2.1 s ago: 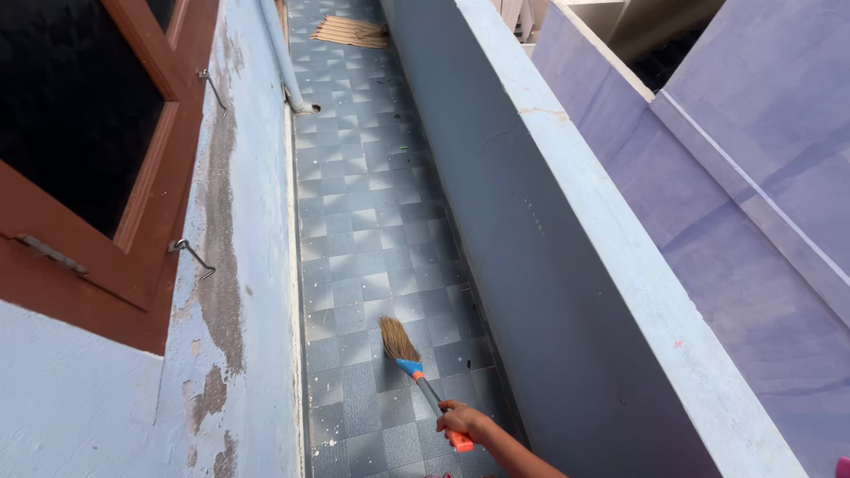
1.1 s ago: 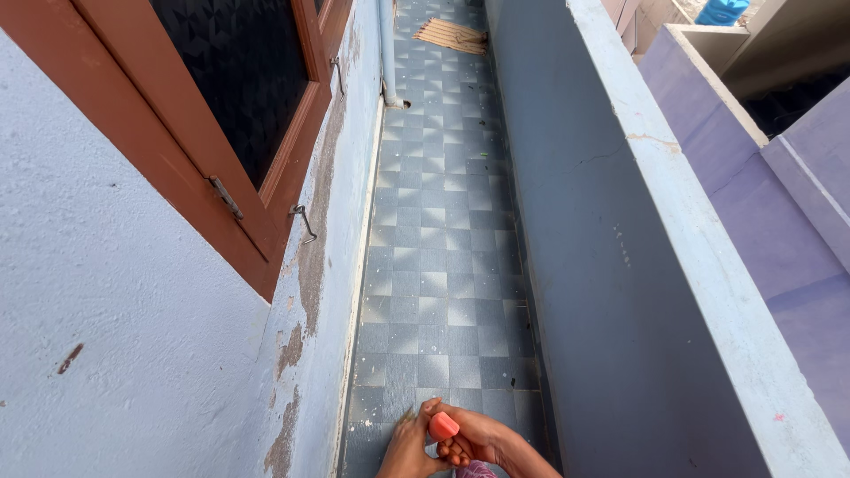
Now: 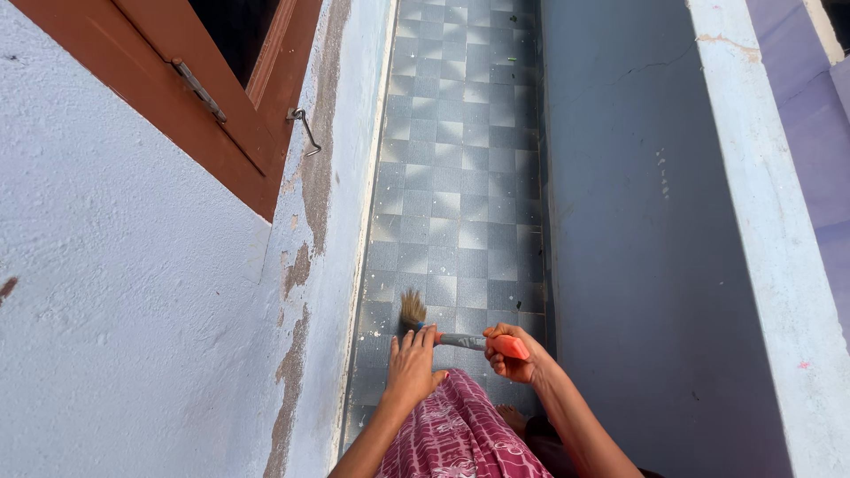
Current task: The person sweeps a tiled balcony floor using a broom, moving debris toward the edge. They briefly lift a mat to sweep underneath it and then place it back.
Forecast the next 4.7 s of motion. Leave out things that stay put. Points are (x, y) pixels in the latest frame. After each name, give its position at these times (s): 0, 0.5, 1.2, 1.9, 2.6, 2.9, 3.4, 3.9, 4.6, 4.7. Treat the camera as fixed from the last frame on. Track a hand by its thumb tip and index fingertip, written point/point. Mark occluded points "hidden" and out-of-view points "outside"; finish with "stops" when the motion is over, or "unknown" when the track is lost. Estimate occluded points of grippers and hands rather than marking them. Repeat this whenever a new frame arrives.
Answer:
grass broom with orange and blue handle: (444, 339) (479, 323) (431, 376) (447, 324) (450, 299) (535, 287) (501, 320) (546, 306) (463, 295) (462, 285)
left hand: (445, 378)/(429, 326) (457, 415)/(443, 369) (461, 427)/(454, 380) (447, 293)/(432, 247) (446, 272)/(431, 231) (453, 282)/(444, 240) (471, 299)/(462, 254) (475, 298)/(466, 253) (470, 296)/(462, 246) (467, 296)/(458, 246)
right hand: (490, 334)/(486, 334) (478, 375)/(477, 368) (469, 403)/(458, 400) (489, 323)/(489, 328) (483, 323)/(484, 326) (540, 325)/(541, 331) (544, 367)/(543, 373) (587, 370)/(584, 370) (503, 339)/(497, 322) (504, 334)/(500, 321)

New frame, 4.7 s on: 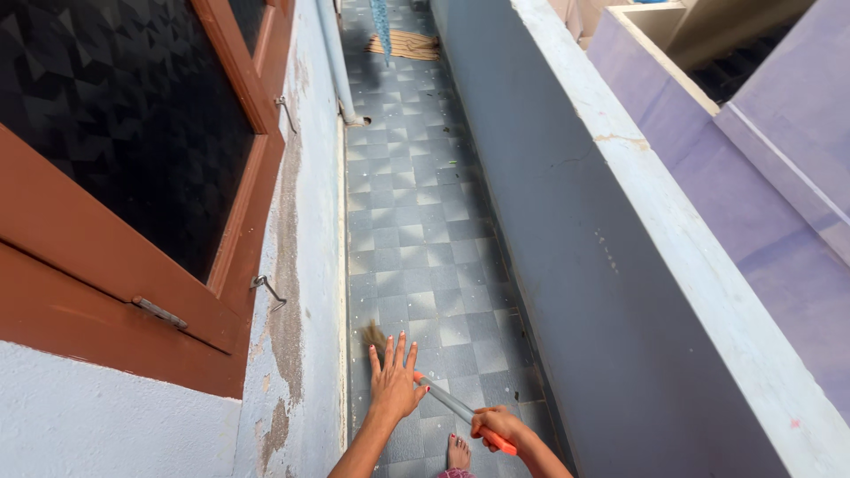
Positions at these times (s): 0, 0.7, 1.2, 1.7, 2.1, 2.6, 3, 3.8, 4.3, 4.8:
grass broom with orange and blue handle: (426, 382) (376, 351) (465, 322) (423, 347) (444, 302) (396, 281) (393, 277) (373, 228) (380, 189) (365, 146)
left hand: (426, 389)/(411, 342) (380, 381)/(358, 340) (400, 381)/(382, 339) (430, 350)/(415, 304) (452, 314)/(447, 268) (412, 216)/(408, 187) (411, 230)/(364, 163) (382, 179)/(347, 114) (378, 153)/(337, 82) (384, 144)/(352, 62)
right hand: (472, 426)/(470, 414) (422, 394)/(417, 389) (482, 371)/(485, 373) (450, 377)/(448, 377) (447, 285)/(439, 311) (481, 199)/(500, 158) (481, 187)/(502, 139) (480, 146)/(502, 94) unknown

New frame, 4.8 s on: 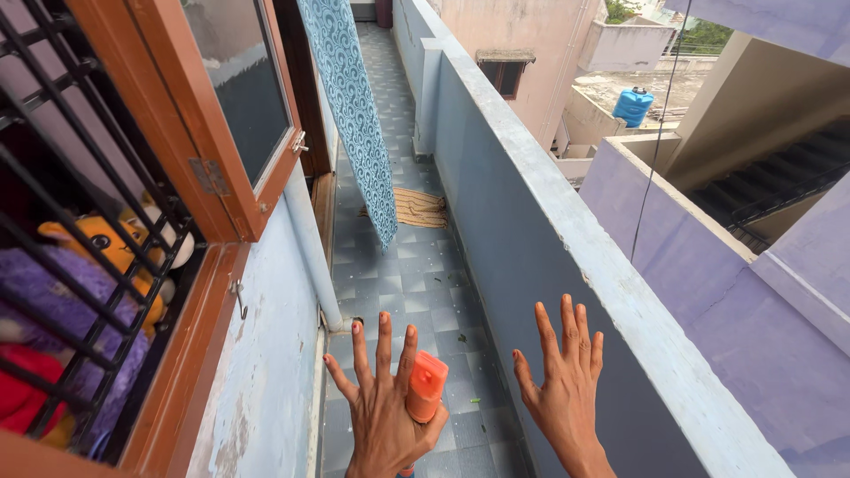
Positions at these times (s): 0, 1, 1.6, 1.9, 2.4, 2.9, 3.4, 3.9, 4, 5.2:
grass broom with orange and blue handle: (418, 418) (410, 440) outside outside outside outside outside outside outside (458, 424)
left hand: (438, 405)/(408, 328) (432, 409)/(410, 325) (443, 440)/(423, 345) (441, 454)/(420, 355) (445, 466)/(424, 364) outside/(416, 391) outside/(433, 427) outside/(514, 469) outside/(523, 473) outside/(418, 444)
right hand: (518, 354)/(539, 306) (486, 338)/(509, 286) (505, 383)/(534, 328) (501, 377)/(530, 321) (494, 389)/(517, 329) (489, 416)/(509, 354) outside outside outside (498, 465)/(498, 474)

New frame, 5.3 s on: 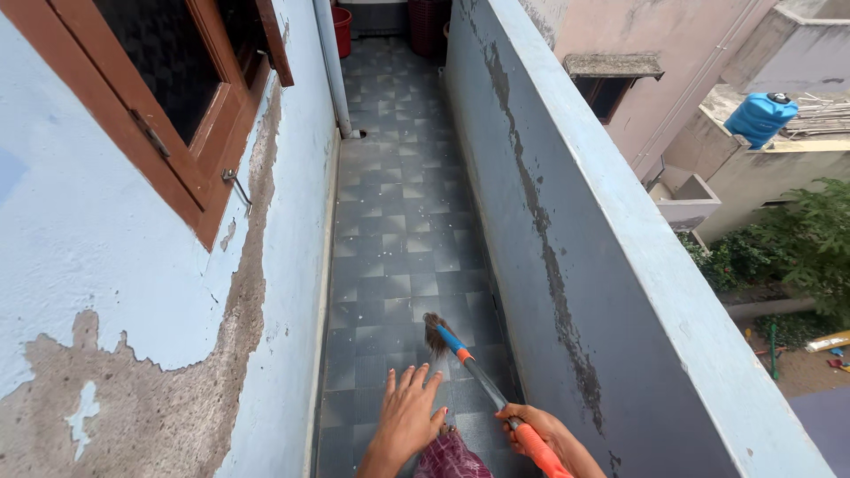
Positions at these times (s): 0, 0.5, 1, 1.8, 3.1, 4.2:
grass broom with orange and blue handle: (471, 364) (497, 319) (493, 273) (440, 199) (293, 230) (242, 221)
left hand: (445, 415)/(436, 377) (401, 416)/(390, 384) (432, 281)/(429, 257) (385, 234)/(374, 224) (300, 278)/(281, 290) (295, 259)/(285, 277)
right hand: (504, 418)/(508, 425) (507, 376)/(511, 374) (503, 309)/(508, 310) (459, 226)/(461, 227) (332, 229)/(329, 228) (276, 189)/(263, 190)

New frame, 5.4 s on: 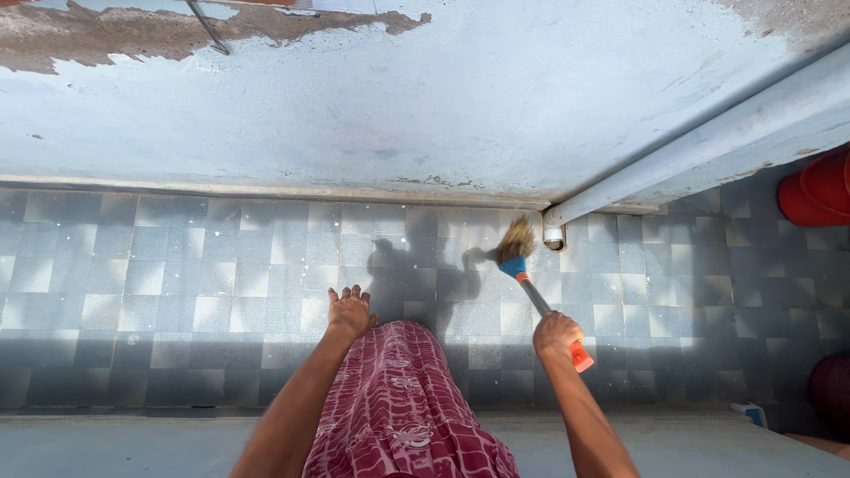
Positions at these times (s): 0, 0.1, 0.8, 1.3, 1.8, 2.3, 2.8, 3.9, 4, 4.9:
grass broom with orange and blue handle: (527, 285) (478, 269) (515, 268) (446, 256) (455, 248) (411, 242) (325, 252) (222, 296) (210, 303) (180, 349)
left hand: (376, 317)/(363, 294) (376, 313)/(362, 291) (365, 310)/(351, 289) (355, 318)/(338, 300) (337, 307)/(318, 294) (315, 312)/(294, 297) (280, 341)/(256, 329) outside outside outside
right hand: (549, 322)/(557, 331) (500, 315)/(509, 311) (534, 308)/(537, 310) (505, 317)/(511, 304) (519, 311)/(525, 298) (484, 302)/(491, 291) (404, 294)/(412, 286) (329, 285)/(329, 284) (342, 271)/(341, 261) (231, 276)/(239, 239)

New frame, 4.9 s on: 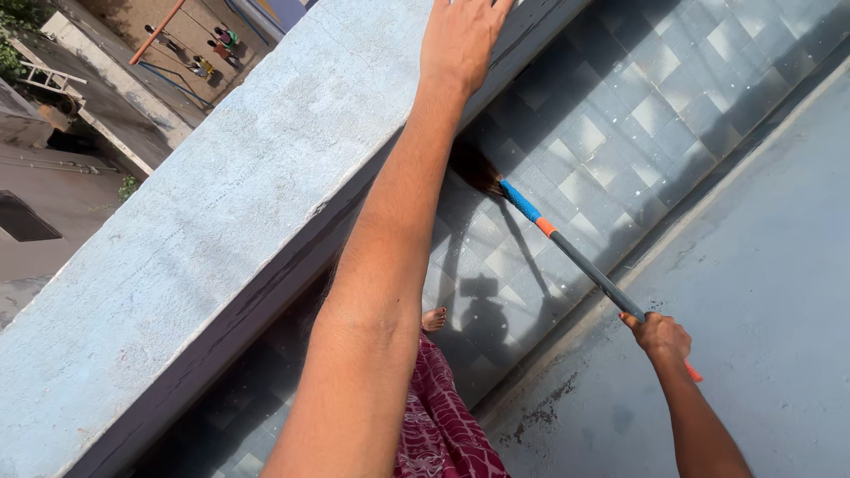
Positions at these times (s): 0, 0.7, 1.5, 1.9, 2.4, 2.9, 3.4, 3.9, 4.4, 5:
grass broom with orange and blue handle: (552, 234) (516, 301) (527, 280) (508, 367) (496, 413) outside (527, 259) (519, 389) (577, 336) (599, 306)
left hand: (465, 34)/outside (440, 83)/(498, 23) (476, 142)/(526, 62) (480, 117)/(536, 66) (485, 115)/(548, 66) (516, 125)/(571, 46) (516, 135)/(568, 56) (512, 134)/(572, 56) (526, 139)/(572, 59) (509, 151)/(562, 57)
right hand: (616, 316)/(642, 334) (602, 356)/(639, 361) (534, 385)/(550, 411) (537, 460)/outside outside outside (469, 322)/(463, 329) (516, 354)/(514, 359) (523, 347)/(522, 356) (539, 331)/(539, 340)

